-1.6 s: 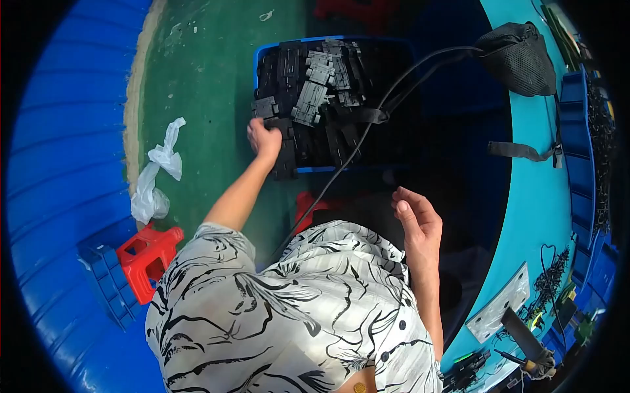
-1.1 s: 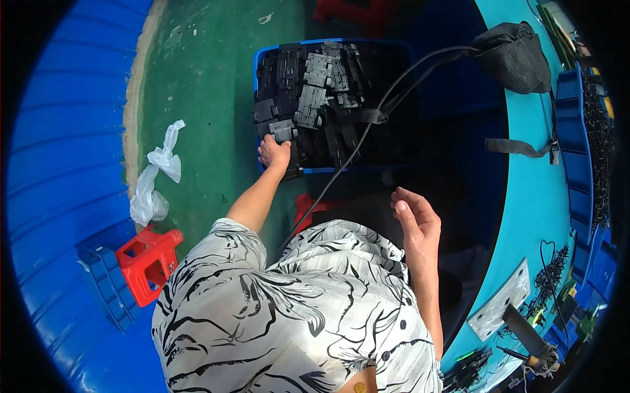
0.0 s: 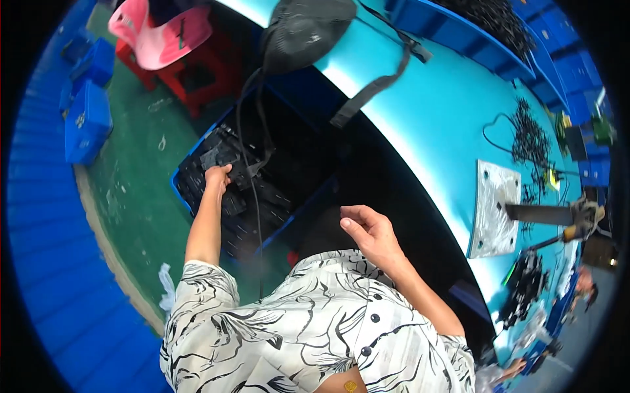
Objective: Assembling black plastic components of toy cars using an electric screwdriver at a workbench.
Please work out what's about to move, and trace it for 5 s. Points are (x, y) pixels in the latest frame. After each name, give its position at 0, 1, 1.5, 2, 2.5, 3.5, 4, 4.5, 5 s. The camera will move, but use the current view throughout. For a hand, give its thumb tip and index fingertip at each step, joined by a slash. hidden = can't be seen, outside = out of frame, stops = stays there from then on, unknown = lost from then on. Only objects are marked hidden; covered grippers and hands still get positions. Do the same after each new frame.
black plastic toy car chassis: hidden hidden (542, 279) (557, 308) (495, 331) (447, 239) (448, 245) (457, 240) (456, 229)
small black plastic axle frame: hidden hidden hidden hidden hidden hidden (535, 250) (497, 277) (497, 270)
left hand: (230, 165)/(225, 169) (199, 99)/(201, 96) (387, 151)/(396, 146) (456, 297)/(470, 301) (471, 323)/(490, 321) (428, 251)/(432, 244) (432, 251)/(436, 247) (442, 245)/(443, 242) (443, 235)/(444, 232)
right hand: (344, 220)/(344, 209) (529, 308)/(528, 306) (542, 275)/(543, 280) (554, 324)/(556, 321) (519, 333)/(514, 330) (535, 234)/(535, 233) (545, 253)/(541, 252) (508, 278)/(504, 282) (500, 278)/(503, 272)

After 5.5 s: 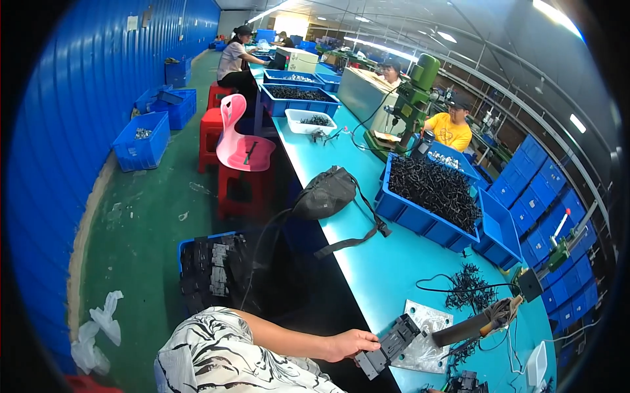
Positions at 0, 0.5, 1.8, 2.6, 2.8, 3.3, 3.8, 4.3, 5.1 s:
black plastic toy car chassis: (389, 346) (382, 350) (382, 356) (382, 356) (390, 376) outside outside (409, 387) (435, 372)
small black plastic axle frame: (415, 390) (401, 389) (364, 370) hidden hidden hidden hidden hidden hidden
left hand: (379, 344)/(383, 348) (370, 353)/(369, 354) (360, 363)/(363, 364) (354, 365)/(361, 361) (358, 370)/(374, 365) (374, 375)/(394, 369) (384, 373)/(397, 364) (403, 362)/(397, 370) (433, 346)/(425, 354)
right hand: outside/(430, 392) (397, 392)/(402, 391) (356, 377)/(363, 372) (357, 374)/(361, 375) (359, 379)/(367, 375) outside/(376, 392) outside/(383, 391) (406, 391)/(402, 381) (435, 376)/(430, 367)

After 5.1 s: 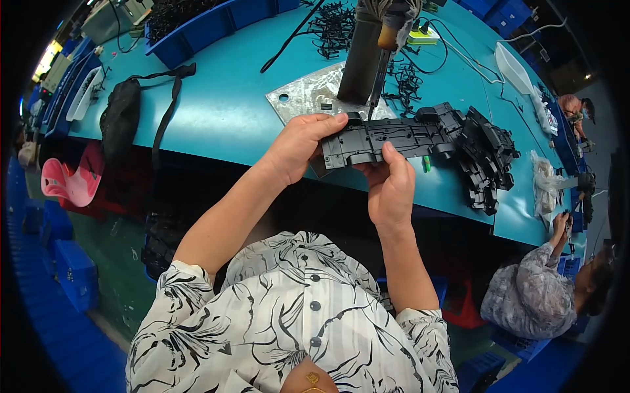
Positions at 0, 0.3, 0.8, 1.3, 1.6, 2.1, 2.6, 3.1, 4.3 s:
black plastic toy car chassis: (385, 140) (385, 138) (383, 135) (384, 137) (384, 136) (383, 135) (383, 133) (384, 137) (376, 123)
left hand: (344, 112)/(350, 127) (344, 109)/(352, 123) (342, 107)/(349, 120) (346, 109)/(352, 121) (345, 109)/(351, 121) (344, 109)/(350, 121) (343, 108)/(350, 121) (343, 113)/(351, 124) (334, 103)/(343, 115)
right hand: (390, 144)/(371, 138) (391, 140)/(373, 135) (391, 138)/(372, 133) (392, 139)/(374, 134) (392, 139)/(372, 134) (390, 138)/(371, 135) (387, 137)/(371, 135) (390, 141)/(372, 136) (391, 130)/(372, 135)

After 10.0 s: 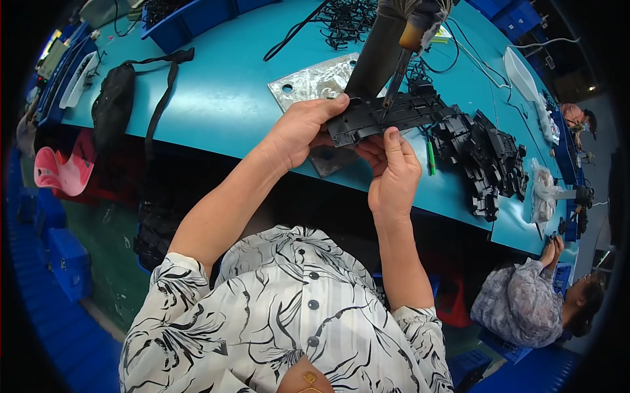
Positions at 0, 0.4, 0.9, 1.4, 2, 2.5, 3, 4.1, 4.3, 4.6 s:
black plastic toy car chassis: (385, 116) (386, 115) (384, 113) (385, 113) (384, 119) (423, 193) (344, 210) (326, 235) (327, 233) (324, 222)
small black plastic axle frame: hidden hidden hidden hidden hidden hidden (359, 182) (332, 228) (332, 228) (329, 211)
left hand: (345, 96)/(352, 111) (346, 95)/(352, 112) (344, 94)/(351, 111) (345, 95)/(352, 109) (341, 100)/(350, 113) (357, 158)/(359, 154) (351, 159)/(356, 142) (325, 199)/(327, 197) (326, 196)/(326, 194) (323, 185)/(323, 184)
right hand: (395, 129)/(380, 131) (396, 129)/(380, 132) (395, 128)/(379, 130) (395, 127)/(379, 128) (389, 133)/(376, 136) (395, 195)/(402, 188) (390, 203)/(386, 192) (354, 208)/(356, 213) (354, 207)/(356, 212) (356, 210)/(367, 199)

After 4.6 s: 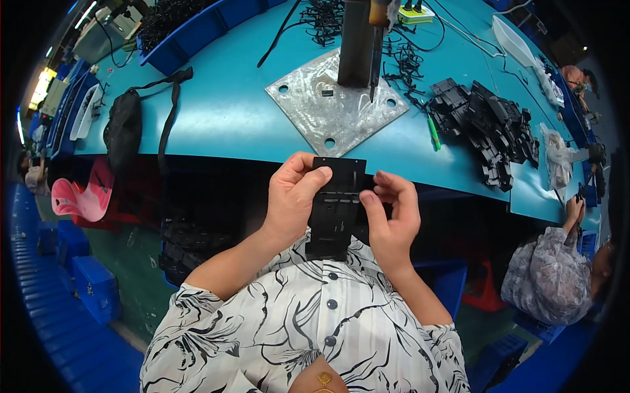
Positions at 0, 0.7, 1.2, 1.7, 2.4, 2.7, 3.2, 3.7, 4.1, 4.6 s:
black plastic toy car chassis: (334, 208) (363, 202) (360, 196) (364, 186) (367, 171) stops
left hand: (329, 172)/(328, 172) (344, 165)/(352, 139) (341, 146)/(349, 143) (350, 129)/(356, 132) (357, 106)/(363, 114) (359, 102)/(366, 110) (359, 99)/(368, 107) stops
right hand: (365, 194)/(374, 181) (376, 187)/(374, 165) (391, 168)/(383, 155) (400, 155)/(389, 143) (408, 137)/(396, 132) (410, 134)/(397, 130) stops

